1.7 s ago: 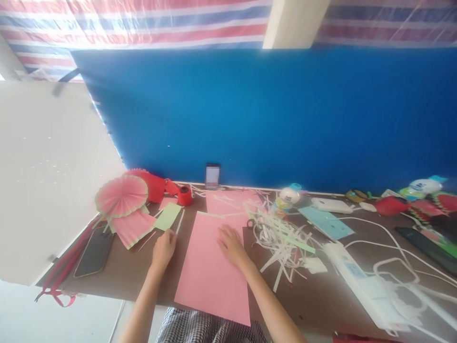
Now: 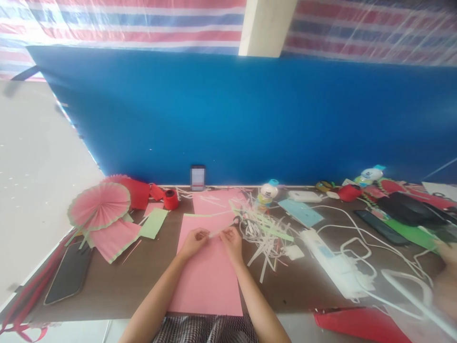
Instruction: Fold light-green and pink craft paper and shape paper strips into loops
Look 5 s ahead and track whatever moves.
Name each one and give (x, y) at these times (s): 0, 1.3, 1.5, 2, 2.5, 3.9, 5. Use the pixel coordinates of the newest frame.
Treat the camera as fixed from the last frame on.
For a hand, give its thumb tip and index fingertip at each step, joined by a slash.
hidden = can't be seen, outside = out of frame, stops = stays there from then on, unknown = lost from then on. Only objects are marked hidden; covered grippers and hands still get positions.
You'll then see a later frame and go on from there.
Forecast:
light-green paper strip: (221, 232) (221, 219) (221, 218) (221, 218) (222, 217) (226, 215) (222, 212)
left hand: (209, 237)/(211, 234) (205, 220)/(209, 219) (204, 219)/(209, 220) (204, 219)/(210, 220) (207, 219)/(209, 221) (218, 218)/(219, 222) (214, 217)/(215, 221)
right hand: (221, 232)/(227, 234) (220, 218)/(227, 212) (219, 217)/(225, 212) (218, 217)/(223, 213) (222, 217)/(226, 214) (223, 217)/(231, 210) (238, 218)/(237, 218)

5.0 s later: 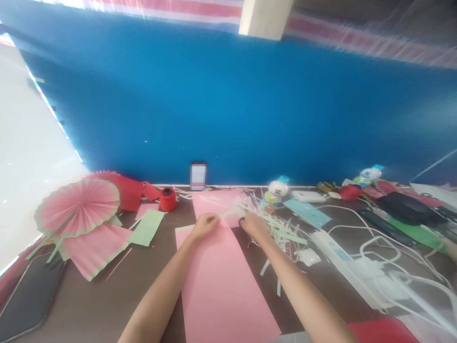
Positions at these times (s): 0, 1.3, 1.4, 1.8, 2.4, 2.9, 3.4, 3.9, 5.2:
black-handled scissors: (242, 222) (248, 208) (248, 207) (253, 207) (237, 218) (250, 200) (241, 212) (231, 228) (227, 226)
right hand: (243, 220)/(242, 220) (249, 217)/(249, 216) (248, 216)/(249, 214) (255, 213)/(256, 216) (234, 225)/(237, 216) (247, 206)/(250, 201) unknown

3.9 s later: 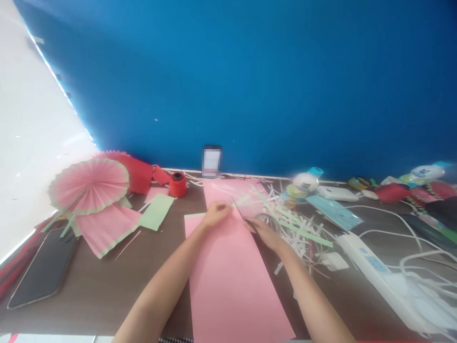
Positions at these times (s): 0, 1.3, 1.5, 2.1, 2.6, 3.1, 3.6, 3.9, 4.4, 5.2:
black-handled scissors: (247, 222) (243, 219) (243, 220) (243, 220) (244, 221) (244, 220) (242, 214) (251, 202) (266, 206) (266, 206)
right hand: (244, 222)/(239, 224) (241, 220)/(236, 223) (242, 221)/(235, 221) (238, 222)/(233, 218) (245, 218)/(242, 226) (243, 214)/(247, 227) (243, 214)/(240, 219) (255, 209)/(253, 199) (243, 209)/(240, 206) (246, 214)/(242, 212)

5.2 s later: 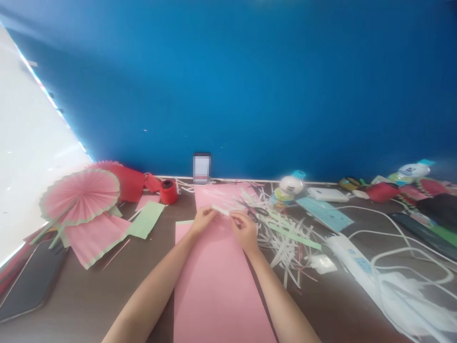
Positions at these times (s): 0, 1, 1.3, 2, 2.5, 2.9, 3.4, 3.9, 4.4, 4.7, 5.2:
light-green paper strip: (221, 211) (223, 214) (224, 215) (225, 216) (224, 216) (225, 215) (225, 216) (221, 216) (222, 216) (221, 212) (221, 220)
left hand: (219, 211)/(221, 214) (222, 217)/(228, 221) (223, 218)/(229, 221) (223, 219)/(230, 223) (223, 218)/(230, 219) (223, 220)/(230, 222) (223, 220)/(229, 223) (219, 213)/(223, 218) (217, 216)/(222, 222) (207, 210)/(209, 207) (213, 221)/(215, 220)
right hand: (232, 218)/(228, 217) (226, 217)/(223, 217) (227, 217)/(223, 217) (227, 217)/(224, 215) (227, 217)/(223, 216) (228, 218)/(224, 218) (228, 218)/(223, 217) (259, 213)/(256, 214) (229, 218)/(224, 215) (236, 215)/(235, 215) (225, 225)/(224, 227)

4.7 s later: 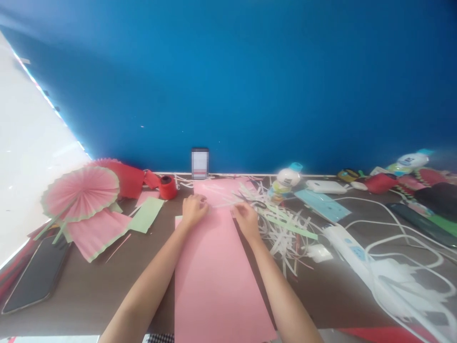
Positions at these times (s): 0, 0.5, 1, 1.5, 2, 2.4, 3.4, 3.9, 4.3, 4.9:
light-green paper strip: (220, 206) (219, 214) (222, 218) (222, 218) (222, 217) (223, 217) stops
left hand: (206, 204)/(208, 202) (212, 214)/(214, 213) (215, 219)/(222, 220) (215, 219)/(222, 220) (216, 219)/(221, 222) (213, 218)/(217, 220) (212, 216)/(216, 217) (214, 215)/(217, 216) (222, 216)/(218, 223) (222, 217)/(221, 221)
right hand: (234, 208)/(233, 208) (223, 218)/(223, 220) (224, 218)/(223, 220) (224, 218)/(223, 220) (223, 219)/(221, 220) (225, 219)/(225, 219) (233, 212)/(233, 214) stops

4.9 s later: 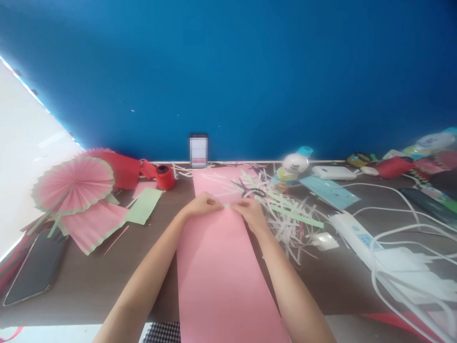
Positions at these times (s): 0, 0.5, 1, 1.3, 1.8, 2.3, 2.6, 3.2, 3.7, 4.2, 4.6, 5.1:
large pink paper sheet: (220, 266) (221, 266) (221, 266) (216, 263) (206, 247) (206, 227) (205, 225) (204, 227) stops
light-green paper strip: (226, 205) (228, 203) (226, 201) (214, 183) stops
short light-green paper strip: hidden hidden hidden hidden hidden hidden (249, 182) (248, 182) (206, 206) (199, 213) (205, 214) (207, 221)
left hand: (222, 207)/(222, 211) (224, 205)/(222, 210) (219, 201)/(213, 210) (198, 198)/(196, 201) (220, 227)/(206, 208) (211, 224)/(203, 203) (209, 230)/(201, 207) (205, 226)/(202, 209) (200, 212)/(196, 199) (193, 208)/(193, 202) (189, 208)/(191, 203) (190, 217)/(193, 207)
right hand: (232, 204)/(233, 207) (231, 202)/(236, 191) (234, 199)/(234, 197) (245, 192)/(241, 189) (286, 190)/(285, 186) (245, 198)/(241, 197) (247, 195)/(247, 193) (245, 194)/(244, 197) (220, 214)/(216, 208) (218, 221)/(212, 219) (228, 218)/(220, 216) (251, 215)/(252, 218)

